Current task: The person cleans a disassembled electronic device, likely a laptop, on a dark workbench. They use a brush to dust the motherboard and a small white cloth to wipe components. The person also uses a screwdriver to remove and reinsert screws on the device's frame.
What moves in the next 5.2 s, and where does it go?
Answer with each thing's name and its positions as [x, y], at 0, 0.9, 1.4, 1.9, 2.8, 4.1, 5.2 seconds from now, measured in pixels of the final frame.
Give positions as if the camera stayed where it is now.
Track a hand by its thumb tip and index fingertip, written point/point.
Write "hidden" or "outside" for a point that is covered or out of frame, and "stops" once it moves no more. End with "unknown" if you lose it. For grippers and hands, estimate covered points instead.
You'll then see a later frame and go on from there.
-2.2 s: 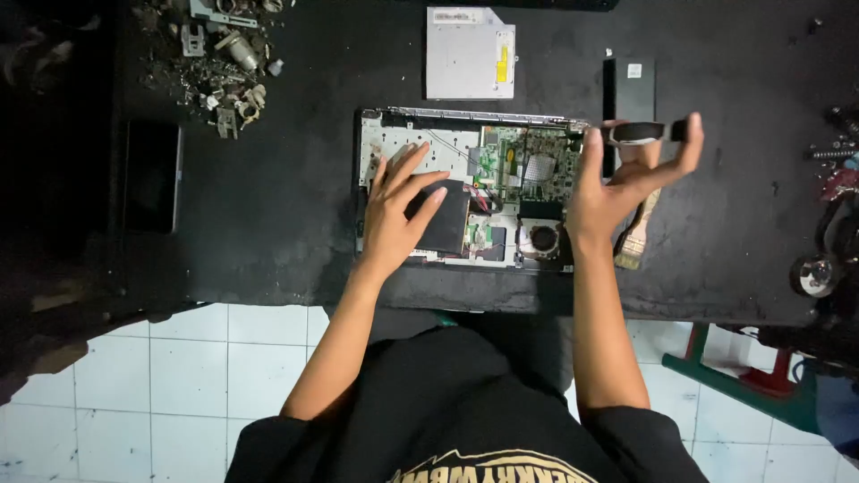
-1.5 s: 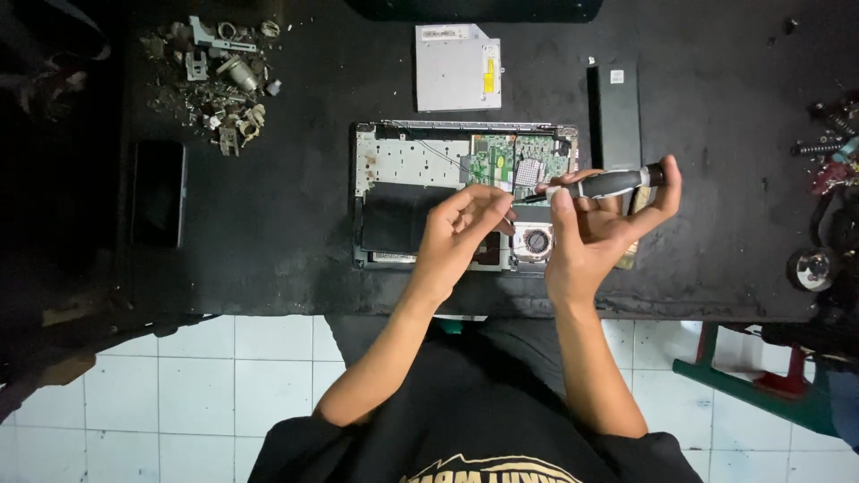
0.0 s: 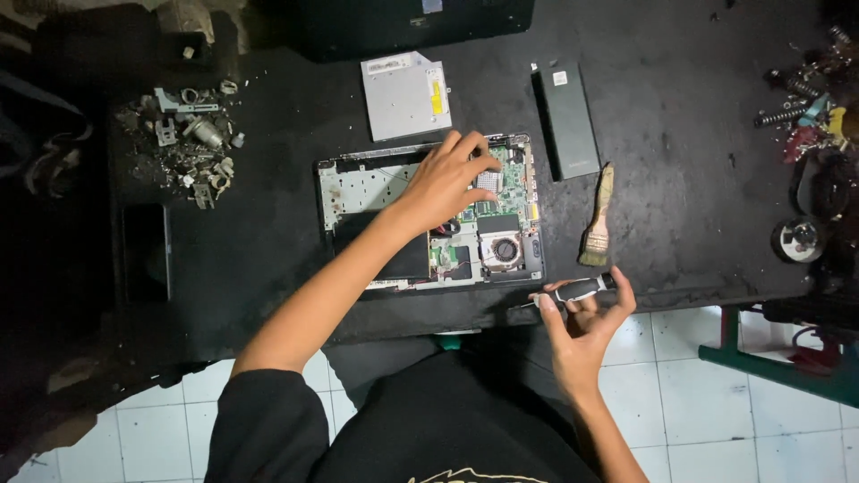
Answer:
black and silver screwdriver: [574, 290] [574, 291] [581, 271] [546, 227] [524, 226] stops
wooden-handled paintbrush: [600, 217] [600, 217] [600, 217] [600, 217] [513, 275] [506, 280] [530, 246]
small silver heatsink: [489, 182] [488, 187] [462, 153] [442, 249] [458, 265] [449, 258] [458, 268]
left hand: [491, 195]/[492, 174] [486, 172]/[500, 145] [459, 135]/[483, 123] [434, 243]/[428, 215] [434, 259]/[458, 236] [423, 258]/[445, 233] [443, 271]/[448, 254]
right hand: [545, 301]/[620, 269] [544, 303]/[623, 270] [556, 282]/[631, 243] [552, 230]/[580, 191] [498, 272]/[499, 264] [492, 279]/[492, 272] [524, 248]/[516, 243]

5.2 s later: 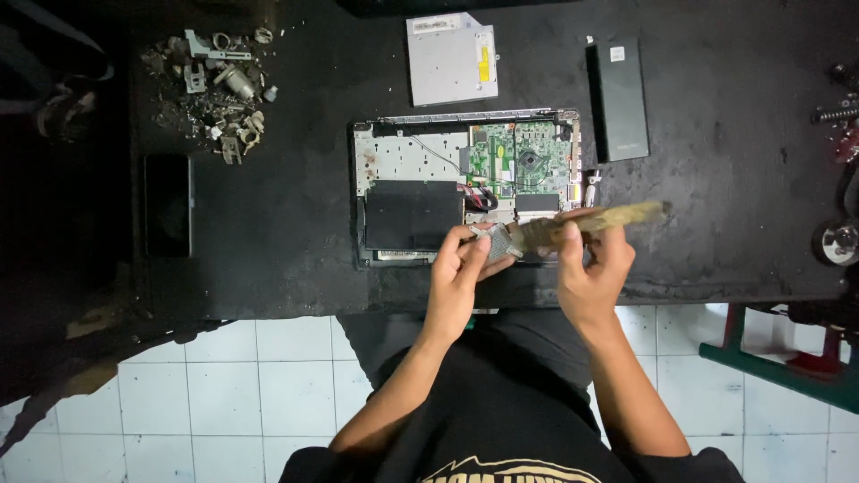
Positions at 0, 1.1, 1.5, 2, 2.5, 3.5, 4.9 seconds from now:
wooden-handled paintbrush: [588, 223] [561, 239] [563, 243] [526, 266] [525, 259] [525, 268] [530, 260]
small silver heatsink: [497, 243] [499, 247] [477, 251] [481, 251] [478, 241] [487, 250] [480, 250]
left hand: [483, 245]/[488, 228] [520, 262]/[510, 234] [458, 222]/[492, 227] [432, 214]/[526, 203] [415, 214]/[511, 192] [459, 216]/[527, 202] [417, 221]/[515, 197]
right hand: [578, 225]/[567, 220] [535, 226]/[541, 220] [564, 237]/[558, 231] [507, 252]/[517, 265] [506, 258]/[513, 252] [507, 266]/[512, 260] [520, 255]/[524, 258]

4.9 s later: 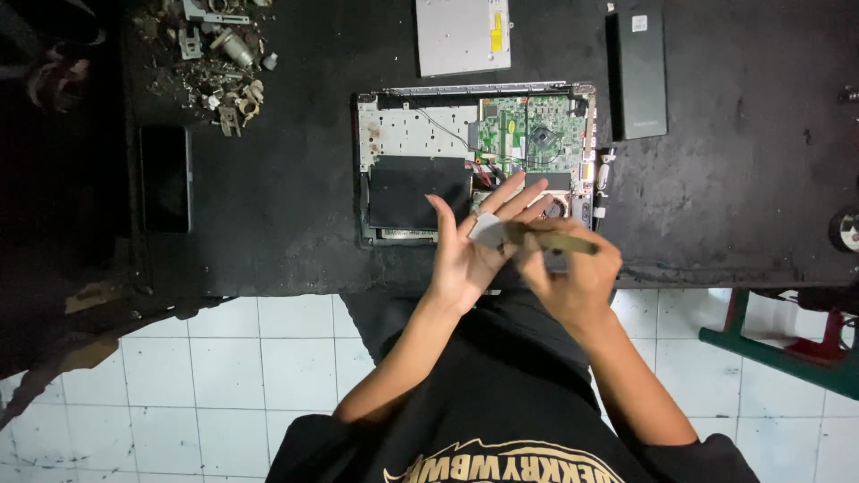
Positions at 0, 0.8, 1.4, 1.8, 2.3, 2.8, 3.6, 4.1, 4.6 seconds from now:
wooden-handled paintbrush: [545, 239] [548, 252] [532, 259] [574, 247] [609, 227] [570, 249] [569, 257] [548, 245] [600, 230]
small silver heatsink: [487, 229] [487, 233] [490, 232] [499, 232] [502, 225] [488, 238] [504, 227] [514, 224] [501, 217]
left hand: [423, 197]/[525, 174] [424, 198]/[528, 177] [448, 195]/[530, 184] [481, 209]/[509, 210] [489, 212]/[517, 188] [508, 247]/[511, 243] [513, 230]/[514, 219] [511, 236]/[514, 220] [515, 228]/[496, 194]
right hand: [529, 235]/[533, 238] [526, 245]/[528, 233] [503, 265]/[513, 257] [547, 235]/[553, 224] [596, 225]/[580, 211] [549, 239]/[552, 230] [535, 246]/[539, 235] [522, 236]/[529, 238] [576, 219]/[580, 213]

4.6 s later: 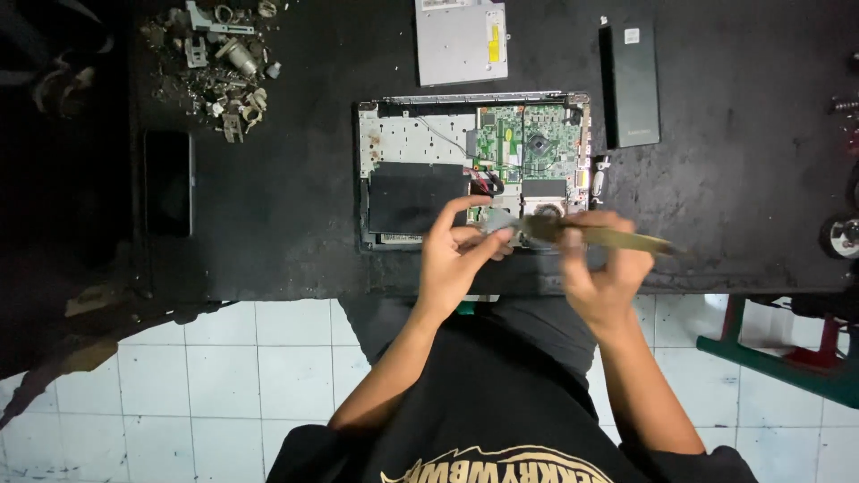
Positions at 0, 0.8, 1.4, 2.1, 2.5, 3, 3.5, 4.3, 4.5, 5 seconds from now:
wooden-handled paintbrush: [596, 236] [683, 240] [709, 266] [676, 179] [656, 186] stops
small silver heatsink: [499, 223] [471, 83] [473, 21] stops
left hand: [513, 234]/[495, 201] [480, 79]/[475, 69] [484, 17]/[478, 8] [497, 109]/[499, 96] [445, 171]/[445, 170] [443, 171]/[444, 171] [440, 173]/[442, 170] stops
right hand: [572, 226]/[576, 220] [669, 234]/[656, 236] [699, 263]/[685, 265] [651, 199]/[687, 176] [529, 191]/[535, 189] [524, 185]/[527, 181] [520, 189]/[527, 182] [590, 77]/[600, 65] [597, 57]/[600, 50] [602, 58]/[596, 26]

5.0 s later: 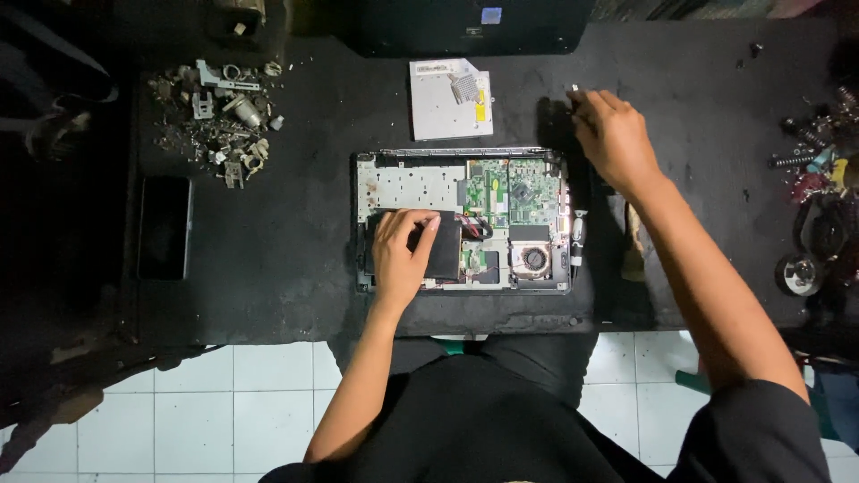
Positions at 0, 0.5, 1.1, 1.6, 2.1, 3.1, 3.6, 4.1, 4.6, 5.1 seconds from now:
black and silver screwdriver: [577, 239] [577, 239] [577, 239] [577, 239] [577, 239] [577, 239] [577, 239] [578, 227] [623, 225] [577, 196]
thin black cable: hidden [564, 139] [535, 100] [530, 109] [526, 112] hidden hidden hidden hidden hidden
right hand: [580, 121]/[574, 94] [616, 111]/[621, 107] [634, 72]/[646, 75] [637, 89]/[631, 88] [632, 72]/[620, 73] [609, 277]/[605, 270] [581, 258]/[599, 246] [583, 242]/[602, 218] [612, 248]/[666, 204] [548, 209]/[637, 180]

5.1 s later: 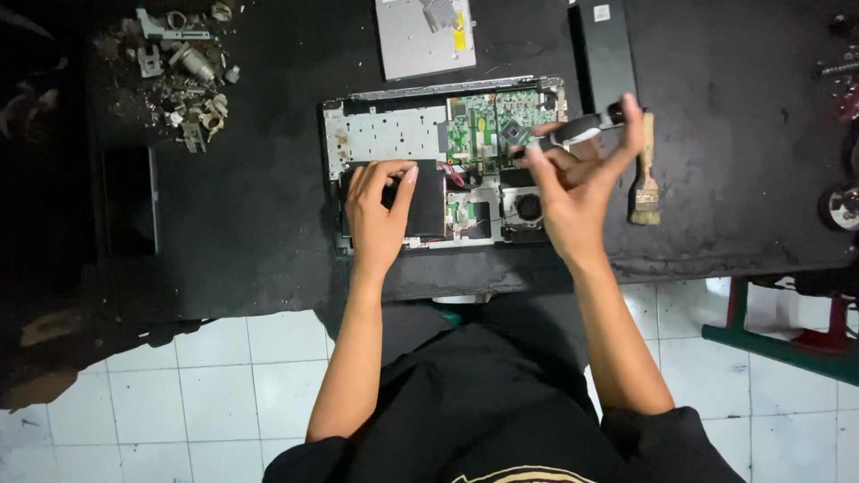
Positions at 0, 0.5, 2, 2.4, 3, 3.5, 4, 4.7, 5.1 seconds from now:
black and silver screwdriver: [574, 130] [560, 119] [492, 163] [494, 158] [506, 152] stops
left hand: [413, 171]/[414, 169] [448, 199]/[450, 168] [466, 188]/[447, 189] [466, 186]/[450, 176] stops
right hand: [538, 147]/[643, 95] [523, 136]/[597, 90] [486, 177]/[492, 145] [476, 176]/[492, 136] [487, 169]/[526, 124] [485, 169]/[525, 127] [485, 169]/[524, 125] [488, 165]/[533, 118] [489, 166]/[534, 121]

